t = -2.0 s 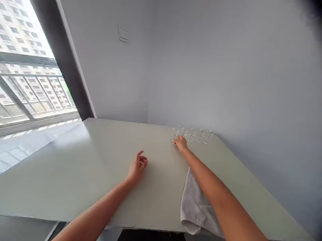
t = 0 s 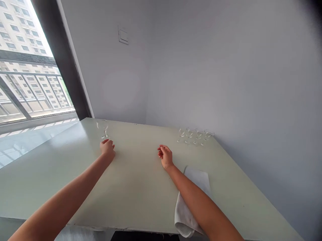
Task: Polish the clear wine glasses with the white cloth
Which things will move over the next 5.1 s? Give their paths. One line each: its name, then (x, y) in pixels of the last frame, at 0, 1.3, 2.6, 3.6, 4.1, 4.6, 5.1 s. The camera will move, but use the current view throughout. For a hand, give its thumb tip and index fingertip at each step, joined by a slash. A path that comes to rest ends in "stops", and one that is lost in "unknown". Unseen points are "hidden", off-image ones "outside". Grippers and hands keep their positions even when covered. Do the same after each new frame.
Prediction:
clear wine glass: (182, 135) (122, 143) (98, 138) (99, 136) stops
clear wine glass: (190, 137) (190, 137) (185, 136) (102, 153) (96, 148) (91, 144) (91, 144)
clear wine glass: (199, 137) (199, 137) (199, 137) (199, 137) (199, 137) (199, 136) (172, 138)
left hand: (118, 140)/(116, 138) (125, 146)/(125, 145) (98, 147)/(94, 144) (112, 150)/(110, 151) unknown
right hand: (162, 147)/(160, 146) (139, 156)/(140, 145) (179, 139)/(183, 138) (155, 161)/(153, 158) (194, 150)/(194, 149) (195, 141)/(197, 140) (168, 144)/(168, 146)

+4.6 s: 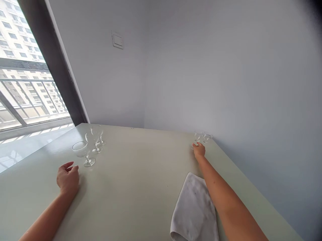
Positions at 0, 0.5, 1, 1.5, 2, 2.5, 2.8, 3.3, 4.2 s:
clear wine glass: (197, 139) (169, 144) (105, 174) (79, 164) (69, 164) stops
clear wine glass: (207, 139) (207, 139) (207, 139) (207, 139) (207, 139) (204, 141) (188, 145) (117, 190) (56, 183)
left hand: (76, 167)/(73, 164) (86, 165)/(85, 160) (112, 172)/(113, 168) (88, 167)/(89, 163) (83, 165)/(81, 163) (62, 175)/(58, 168) (48, 181)/(37, 176) (131, 194)/(135, 191) (67, 185)/(67, 182)
right hand: (193, 144)/(195, 143) (165, 150)/(166, 152) (137, 174)/(134, 170) (195, 161)/(193, 159) (211, 162)/(210, 159) (198, 146)/(201, 142) (183, 150)/(184, 148) (129, 201)/(124, 184) (187, 204)/(188, 196)

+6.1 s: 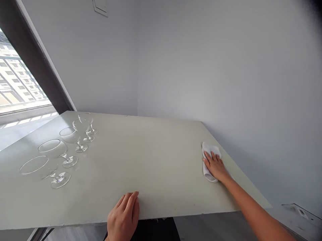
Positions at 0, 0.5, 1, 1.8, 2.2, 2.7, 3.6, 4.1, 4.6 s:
clear wine glass: (88, 124) (88, 124) (88, 124) (104, 123) (130, 136) (137, 142) (145, 142) (148, 150) (151, 150)
white cloth: (211, 161) (161, 181) (150, 161) (149, 157) (151, 153) (156, 146) (152, 150) (151, 166) (153, 159)
left hand: (136, 200)/(138, 194) (137, 203)/(142, 198) (114, 134)/(101, 130) (111, 123)/(108, 124) (133, 139)/(131, 138) (135, 142)/(134, 139) (142, 145)/(141, 142) (140, 148)/(144, 142) (148, 155)/(149, 146)
right hand: (204, 159)/(205, 152) (154, 186)/(149, 169) (142, 164)/(139, 152) (143, 159)/(140, 149) (148, 151)/(146, 148) (160, 141)/(159, 144) (157, 148)/(155, 142) (153, 154)/(146, 152) (155, 155)/(152, 154)

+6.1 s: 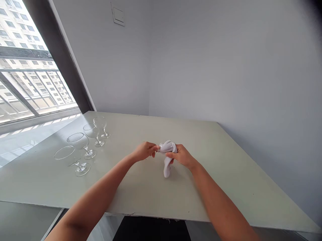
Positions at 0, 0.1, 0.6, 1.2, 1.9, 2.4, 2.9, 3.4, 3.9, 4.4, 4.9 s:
clear wine glass: (164, 148) (165, 143) (166, 144) (164, 145) (163, 146) (164, 146) (162, 150) (146, 127) (173, 143) (189, 130) (207, 128)
white cloth: (169, 155) (168, 151) (170, 151) (168, 152) (166, 153) (168, 152) (171, 152) (164, 149) (156, 147) (163, 148) (163, 147)
left hand: (158, 147)/(157, 152) (159, 146)/(159, 144) (161, 149)/(160, 147) (158, 148)/(160, 145) (159, 149)/(158, 146) (161, 149)/(161, 143) (159, 154)/(155, 159) (146, 136)/(146, 132) (162, 155)/(166, 144) (164, 156)/(166, 148) (162, 152)/(166, 143)
right hand: (166, 153)/(164, 152) (168, 147)/(165, 147) (170, 148)/(167, 147) (167, 148)/(165, 148) (166, 149)/(163, 148) (168, 147)/(166, 147) (171, 155)/(173, 157) (163, 157)/(161, 147) (161, 147)/(160, 146) (190, 135)/(188, 134) (200, 127)/(202, 128)

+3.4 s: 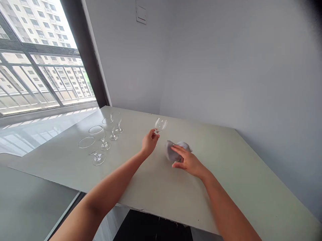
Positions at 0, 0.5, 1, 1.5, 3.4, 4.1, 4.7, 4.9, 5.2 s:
clear wine glass: (159, 127) (187, 146) (203, 134) (224, 134) stops
clear wine glass: (116, 122) (116, 122) (116, 122) (116, 122) (116, 122) (116, 122) (116, 122) (116, 122) (124, 121)
white cloth: (177, 151) (169, 148) (175, 149) (175, 149) (168, 149) (173, 150) (176, 148) stops
left hand: (159, 136)/(159, 131) (173, 156)/(180, 146) (175, 158)/(178, 149) (174, 153)/(178, 145) (181, 168)/(178, 169) (164, 150)/(166, 153) (132, 128)/(120, 128) (129, 125)/(116, 126) unknown
right hand: (176, 159)/(174, 148) (174, 148)/(173, 147) (205, 139)/(201, 138) (216, 132)/(218, 133) (165, 148)/(170, 158) (173, 152)/(172, 151) (181, 151)/(178, 147) (175, 155)/(175, 147) (180, 155)/(177, 152)

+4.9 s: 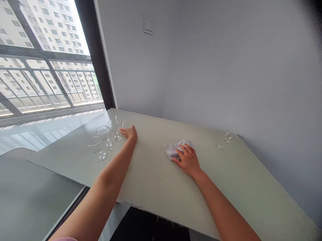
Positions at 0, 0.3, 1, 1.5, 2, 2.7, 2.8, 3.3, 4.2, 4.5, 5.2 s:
clear wine glass: (120, 123) (127, 122) (147, 120) (168, 149) (169, 155) (174, 154) (175, 152) (176, 149) (174, 152) (175, 154) (165, 149)
white cloth: (177, 149) (177, 149) (184, 155) (181, 159) (172, 167) (173, 162) (175, 158) (178, 159) (175, 162) (178, 160) (178, 147)
right hand: (174, 157)/(175, 150) (180, 158)/(176, 155) (186, 147)/(185, 153) (188, 147)/(183, 149) (172, 161)/(169, 159) (176, 157)/(176, 158) (179, 153)/(179, 157) (181, 155)/(179, 154) (175, 162)/(171, 155) (180, 162)/(177, 158) (176, 153)/(170, 153)

